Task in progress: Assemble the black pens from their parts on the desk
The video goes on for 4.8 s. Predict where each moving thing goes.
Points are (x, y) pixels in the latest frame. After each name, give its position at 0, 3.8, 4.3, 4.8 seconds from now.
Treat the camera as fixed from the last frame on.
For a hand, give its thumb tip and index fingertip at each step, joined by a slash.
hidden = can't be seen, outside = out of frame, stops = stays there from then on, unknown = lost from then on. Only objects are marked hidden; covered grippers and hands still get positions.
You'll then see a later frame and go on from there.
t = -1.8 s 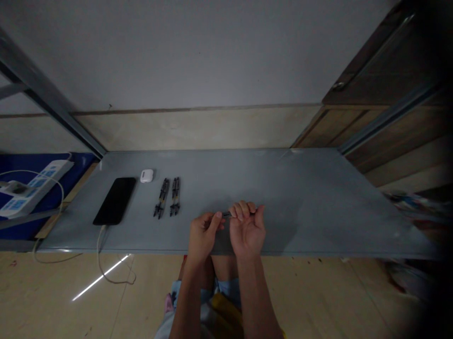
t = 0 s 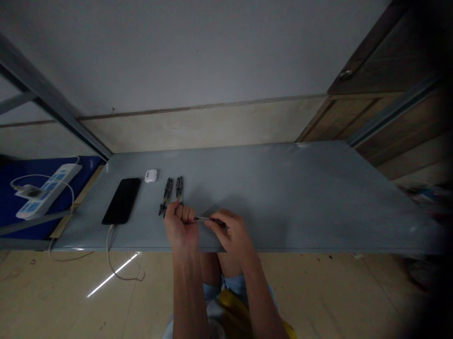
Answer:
black retractable pen: (200, 219) (267, 265) (252, 250) (258, 242)
right hand: (207, 220)/(206, 225) (269, 238)/(265, 294) (251, 234)/(246, 267) (323, 231)/(292, 249)

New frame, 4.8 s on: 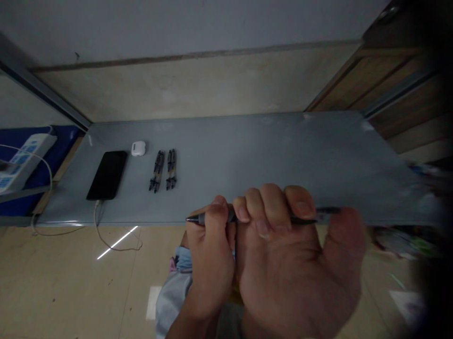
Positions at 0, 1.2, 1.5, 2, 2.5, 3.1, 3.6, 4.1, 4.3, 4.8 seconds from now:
black retractable pen: (262, 218) (245, 219) (246, 219) (245, 219) (238, 217) (231, 222) (234, 220) (223, 207) (222, 199) (203, 200)
left hand: (222, 198)/(222, 235) (220, 199)/(221, 243) (217, 199)/(223, 242) (217, 198)/(221, 240) (205, 197)/(205, 241) (213, 210)/(217, 245) (225, 228)/(222, 247) (196, 192)/(194, 229) (181, 177)/(199, 208) (163, 164)/(182, 187)
right hand: (355, 204)/(310, 227) (325, 207)/(306, 240) (333, 207)/(309, 240) (321, 204)/(304, 236) (298, 208)/(250, 216) (261, 196)/(258, 236) unknown

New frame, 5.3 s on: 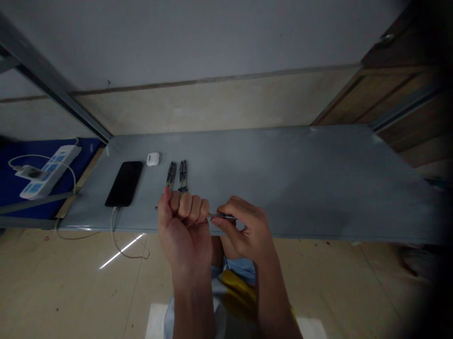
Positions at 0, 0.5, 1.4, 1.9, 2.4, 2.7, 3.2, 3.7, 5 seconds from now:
black retractable pen: (208, 215) (198, 210) (203, 211) (207, 213) (212, 214) (212, 214) (213, 216) (215, 219) (258, 197)
left hand: (169, 182)/(173, 218) (164, 184)/(166, 209) (167, 185)/(170, 210) (170, 187)/(172, 212) (176, 186)/(178, 210) (176, 186)/(178, 209) (175, 187)/(176, 212) (177, 185)/(177, 214) (182, 184)/(190, 184)
right hand: (214, 220)/(220, 224) (205, 214)/(201, 215) (225, 216)/(208, 207) (228, 216)/(213, 210) (233, 217)/(218, 211) (232, 217)/(217, 211) (233, 220)/(218, 215) (233, 219)/(217, 217) (298, 192)/(280, 205)

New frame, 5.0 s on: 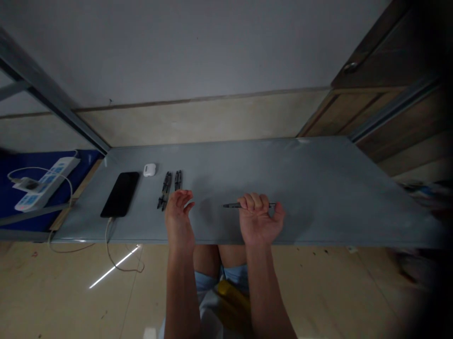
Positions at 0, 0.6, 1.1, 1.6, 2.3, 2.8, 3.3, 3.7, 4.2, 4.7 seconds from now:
black retractable pen: (248, 205) (243, 204) (240, 205) (240, 205) (240, 205) (246, 205) (239, 205) stops
left hand: (176, 194)/(184, 194) (191, 193)/(199, 197) (204, 196)/(210, 205) (217, 208)/(220, 213) (217, 210)/(219, 210) (215, 204)/(222, 206) (216, 208)/(220, 209) stops
right hand: (283, 200)/(268, 213) (281, 198)/(263, 210) (286, 199)/(262, 209) (285, 199)/(263, 210) (275, 197)/(259, 211) (281, 196)/(266, 209) (273, 196)/(260, 210) stops

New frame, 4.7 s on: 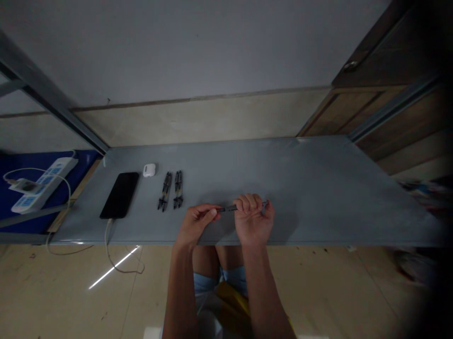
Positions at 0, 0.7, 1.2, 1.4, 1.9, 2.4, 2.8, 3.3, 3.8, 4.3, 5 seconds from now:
black retractable pen: (239, 207) (237, 204) (203, 194) (195, 195) (189, 183) hidden hidden hidden hidden hidden hidden
bunch of black pens: (172, 190) (172, 190) (172, 190) (172, 190) (174, 178) (189, 179) (187, 177) (185, 174) (191, 169) (190, 171) (213, 166)
left hand: (218, 210)/(223, 209) (220, 209)/(222, 207) (183, 193)/(181, 197) (177, 184)/(176, 187) (176, 185)/(170, 179) (194, 186)/(188, 173) (183, 190)/(183, 175) (190, 181)/(189, 166) (189, 174)/(186, 160) (182, 174)/(180, 163) (207, 160)/(203, 153)
right hand: (272, 198)/(262, 211) (274, 196)/(258, 205) (227, 192)/(221, 196) (209, 201)/(209, 210) (192, 194)/(195, 197) (202, 191)/(200, 198) (223, 184)/(222, 195) (220, 186)/(218, 196) (217, 186)/(214, 189) (198, 182)/(198, 168) (222, 155)/(217, 150)

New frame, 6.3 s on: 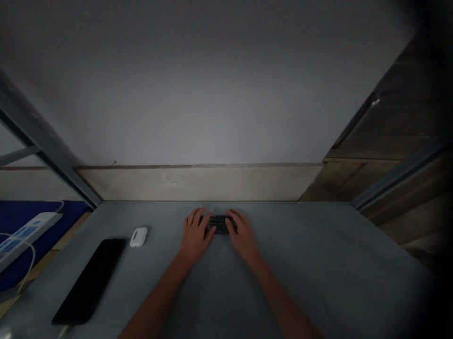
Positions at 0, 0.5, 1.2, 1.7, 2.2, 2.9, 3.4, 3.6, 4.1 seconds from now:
left hand: (213, 228)/(212, 215) (209, 235)/(209, 233) (216, 243)/(215, 239) (215, 239)/(213, 242) (215, 242)/(214, 239) (217, 241)/(214, 241) (212, 236)/(209, 240) (213, 237)/(210, 240) (216, 243)/(215, 239)
right hand: (229, 219)/(226, 212) (225, 235)/(223, 227) (225, 245)/(224, 251) (222, 243)/(222, 250) unknown

